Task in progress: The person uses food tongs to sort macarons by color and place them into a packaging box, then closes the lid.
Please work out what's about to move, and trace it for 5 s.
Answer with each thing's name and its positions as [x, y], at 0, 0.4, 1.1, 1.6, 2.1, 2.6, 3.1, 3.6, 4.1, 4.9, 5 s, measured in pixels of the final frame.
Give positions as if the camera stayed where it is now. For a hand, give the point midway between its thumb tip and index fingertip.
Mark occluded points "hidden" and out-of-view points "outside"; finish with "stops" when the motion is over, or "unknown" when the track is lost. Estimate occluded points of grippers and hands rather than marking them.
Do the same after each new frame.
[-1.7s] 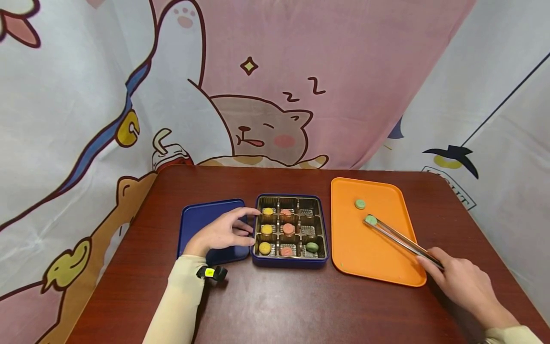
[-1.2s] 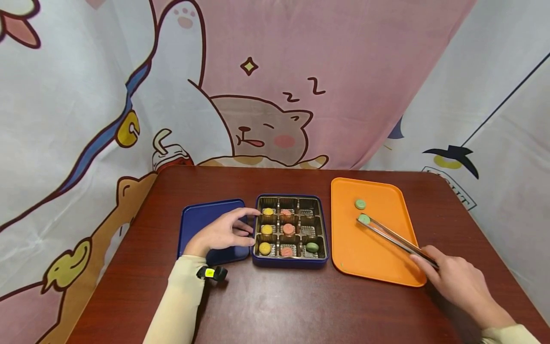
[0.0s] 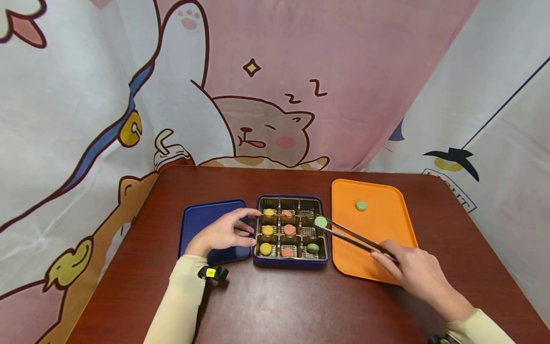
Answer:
metal food tongs: [363, 243] [354, 243] [354, 242] [362, 235] [376, 230] [387, 229] stops
green macaron: [321, 222] [313, 224] [309, 231] stops
right hand: [384, 257] [376, 257] [376, 255] [384, 250] [397, 245] [407, 242] [413, 240] [414, 238] [411, 239] stops

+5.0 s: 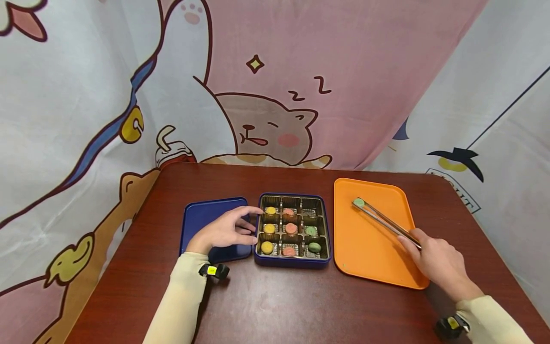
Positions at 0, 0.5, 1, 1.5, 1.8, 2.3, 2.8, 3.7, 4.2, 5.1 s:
metal food tongs: [391, 226] [385, 225] [371, 224] [356, 225] [350, 225] [350, 223] [351, 223] [383, 217] [415, 222] [458, 240]
green macaron: [358, 203] [349, 201] [334, 201] [318, 204] [313, 203] [310, 212] stops
right hand: [412, 240] [404, 238] [391, 238] [376, 238] [370, 238] [371, 238] [373, 240] [405, 237] [439, 241] [480, 262]

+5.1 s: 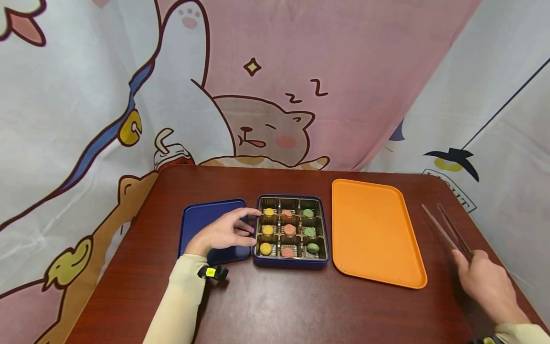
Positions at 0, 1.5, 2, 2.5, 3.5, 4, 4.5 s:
metal food tongs: [454, 239] [452, 246] [453, 246] [457, 251] stops
left hand: [266, 228] [265, 229] [263, 226] [239, 225] [184, 240] [193, 237] [193, 234]
right hand: [476, 260] [472, 268] [444, 236] [371, 223] [259, 227] [252, 227] [252, 225]

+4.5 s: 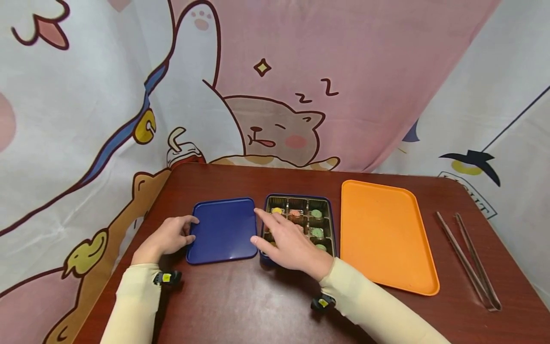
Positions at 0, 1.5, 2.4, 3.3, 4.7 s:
blue square box lid: [223, 230] [216, 225] [227, 226] [283, 227] [311, 207]
left hand: [202, 231] [192, 218] [202, 217] [257, 216] [270, 215]
right hand: [259, 224] [260, 223] [268, 221] [325, 225] [353, 224]

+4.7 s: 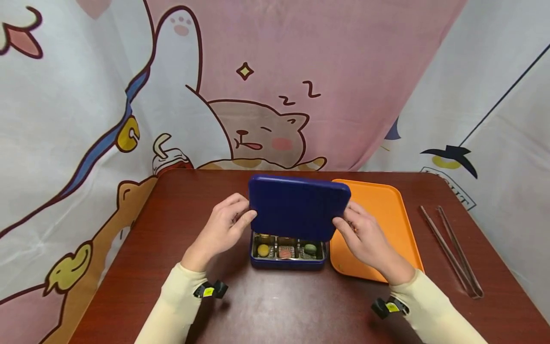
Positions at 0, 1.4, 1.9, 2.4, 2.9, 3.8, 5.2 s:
blue square box lid: [297, 207] [291, 222] [290, 224] stops
left hand: [257, 217] [267, 210] [267, 211] [267, 213] [266, 215] [265, 215] [278, 207]
right hand: [339, 222] [325, 209] [324, 209] [324, 210] [322, 214] [321, 215] [304, 210]

